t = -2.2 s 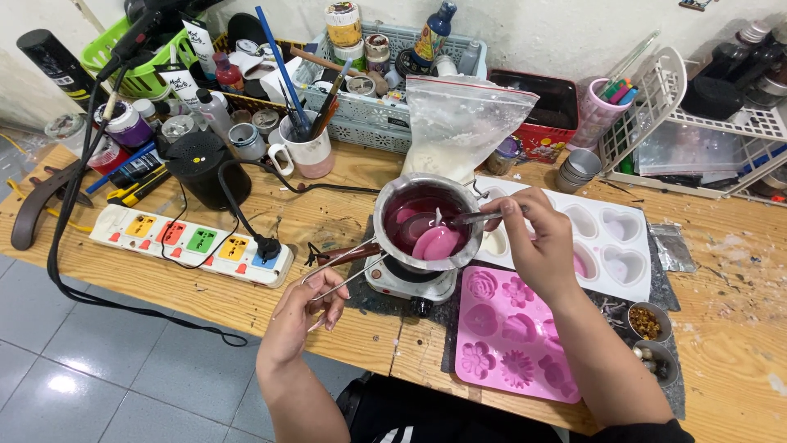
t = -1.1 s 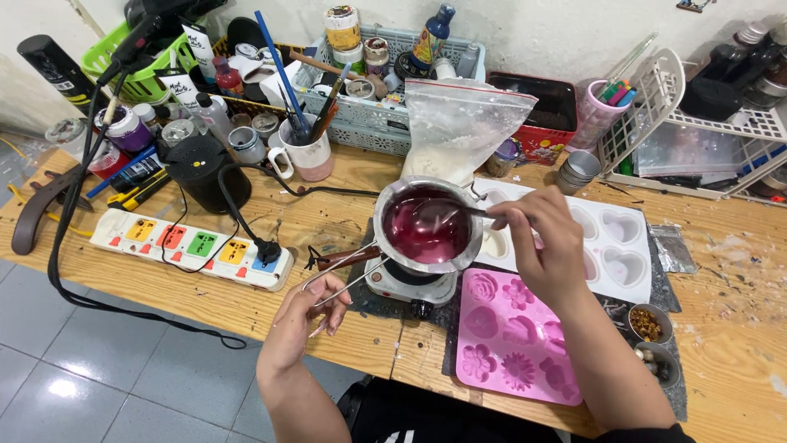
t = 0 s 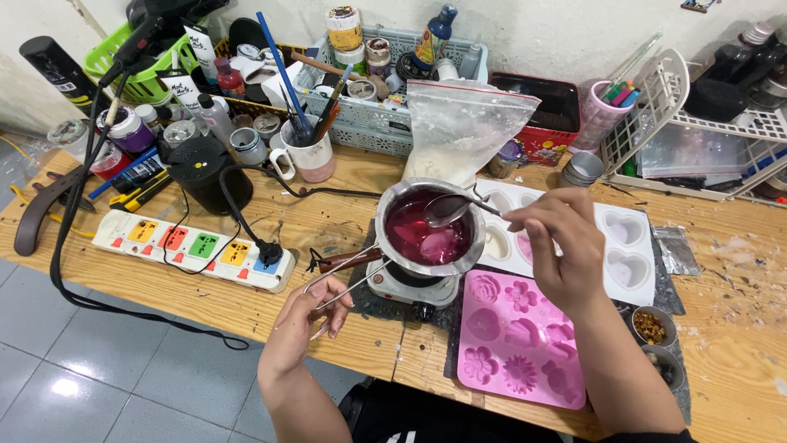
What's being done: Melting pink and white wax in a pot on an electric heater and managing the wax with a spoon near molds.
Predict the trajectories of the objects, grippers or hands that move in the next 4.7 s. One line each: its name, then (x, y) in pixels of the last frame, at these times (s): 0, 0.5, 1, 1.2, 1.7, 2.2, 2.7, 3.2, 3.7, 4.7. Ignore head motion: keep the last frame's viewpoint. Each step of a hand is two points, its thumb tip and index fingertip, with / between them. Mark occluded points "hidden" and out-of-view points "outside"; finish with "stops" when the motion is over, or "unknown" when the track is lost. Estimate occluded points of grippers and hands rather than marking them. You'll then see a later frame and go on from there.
metal spoon: (467, 204) (452, 217) (458, 218) (443, 226) (447, 217) (455, 215) (466, 219) (461, 231) (449, 235) (457, 220)
right hand: (526, 215)/(512, 214) (477, 247)/(470, 237) (486, 247)/(481, 240) (475, 252)/(468, 242) (475, 248)/(469, 237) (479, 244)/(474, 233) (489, 243)/(487, 237) (490, 248)/(486, 243) (482, 251)/(477, 245) (475, 249)/(472, 238)

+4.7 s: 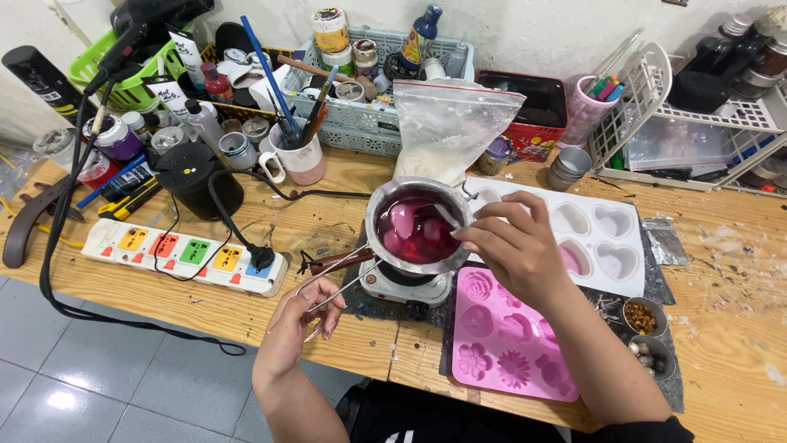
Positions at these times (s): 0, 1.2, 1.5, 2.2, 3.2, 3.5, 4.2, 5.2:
steel melting pot with wire handle: (419, 225) (418, 225) (417, 225) (411, 225) (409, 219) (407, 220) (408, 217) (402, 210)
metal spoon: (444, 215) (439, 222) (429, 224) (435, 222) (424, 238) (423, 240) (416, 231) (404, 231)
left hand: (311, 290)/(338, 305) (314, 294)/(341, 306) (318, 297)/(341, 309) (322, 303)/(341, 311) (331, 303)/(350, 310) (329, 304)/(348, 311) (329, 307)/(342, 319) (340, 316)/(350, 327)
right hand: (463, 243)/(460, 232) (458, 244)/(456, 231) (453, 243)/(445, 231) (458, 242)/(452, 232) (444, 250)/(441, 238) (442, 250)/(439, 243) (431, 246)/(428, 238) (418, 238)/(416, 232)

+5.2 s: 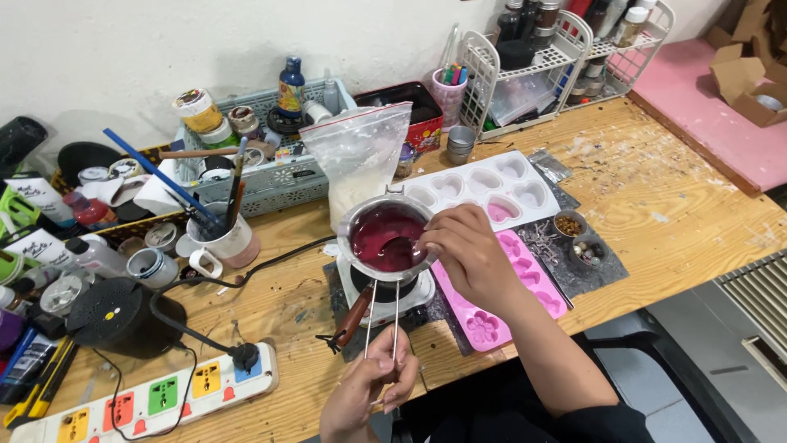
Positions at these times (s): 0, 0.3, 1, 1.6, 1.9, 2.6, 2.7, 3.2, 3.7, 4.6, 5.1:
metal spoon: (411, 250) (408, 250) (412, 246) (417, 255) (416, 245) (422, 242) (418, 243) (417, 240) (416, 231) (425, 225) (426, 230)
left hand: (388, 355)/(398, 360) (389, 357)/(399, 363) (392, 358)/(400, 361) (392, 359)/(400, 366) (387, 354)/(395, 369) (392, 355)/(405, 374) (395, 354)/(409, 372) (395, 352)/(414, 372) (400, 353)/(419, 372) (352, 356)/(374, 373) (362, 362)/(378, 375)
right hand: (425, 250)/(422, 246) (427, 250)/(423, 248) (430, 242)/(427, 241) (427, 245)/(422, 239) (434, 248)/(431, 244) (438, 241)/(434, 238) (432, 244)/(426, 239) (436, 236)/(429, 236) (433, 229)/(426, 228) (456, 222)/(449, 222) (446, 229)/(439, 227)

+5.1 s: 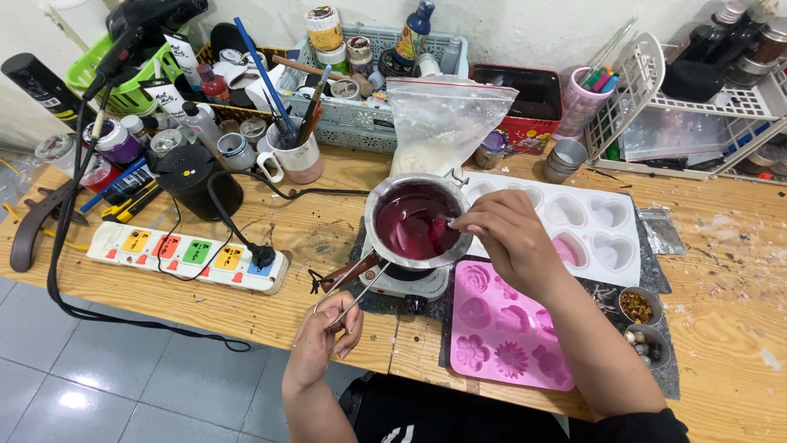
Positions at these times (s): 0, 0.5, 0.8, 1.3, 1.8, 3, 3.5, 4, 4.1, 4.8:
metal spoon: (445, 221) (439, 225) (454, 210) (464, 220) (461, 205) (460, 231) (449, 215) (462, 224) (467, 218) (458, 209)
left hand: (334, 308)/(344, 326) (332, 306)/(346, 318) (327, 301)/(341, 315) (328, 302)/(342, 317) (323, 298)/(339, 311) stops
right hand: (466, 230)/(460, 225) (461, 235)/(455, 229) (479, 223)/(475, 217) (491, 201)/(477, 207) (488, 219)/(485, 215) (476, 217)/(471, 220) (470, 230)/(465, 222) (495, 200)/(479, 211) (502, 198)/(485, 208) (482, 229)/(480, 225)

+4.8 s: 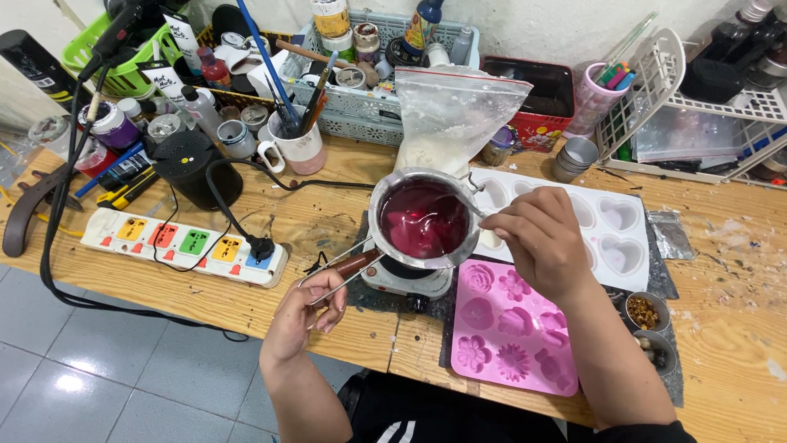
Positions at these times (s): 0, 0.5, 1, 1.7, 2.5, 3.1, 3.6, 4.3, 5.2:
metal spoon: (465, 206) (448, 229) (447, 213) (438, 228) (457, 215) (469, 213) (462, 214) (460, 204) (462, 216)
right hand: (490, 227)/(488, 223) (484, 243)/(475, 237) (473, 236)/(468, 226) (471, 248)/(464, 238) (480, 230)/(481, 225) (511, 191)/(492, 198) (483, 220)/(482, 218) (522, 194)/(508, 197) (511, 194)/(492, 197)

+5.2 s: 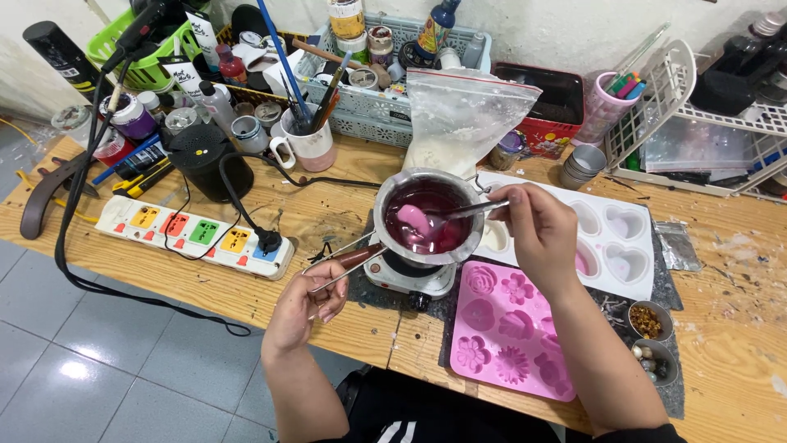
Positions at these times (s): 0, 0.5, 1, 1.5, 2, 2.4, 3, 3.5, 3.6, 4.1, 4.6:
metal spoon: (464, 213) (470, 201) (478, 220) (467, 211) (464, 227) (460, 236) (460, 238) (465, 227) (464, 228) (460, 236) (459, 243)
right hand: (512, 192)/(494, 196) (495, 214)/(496, 213) (513, 195)/(493, 205) (531, 188)/(514, 192) (528, 202)/(512, 207) (515, 237)/(507, 240) (514, 249)/(508, 251) (538, 197)/(520, 203) (537, 200)/(519, 205) (521, 243)/(512, 249) (507, 281)/(503, 272)

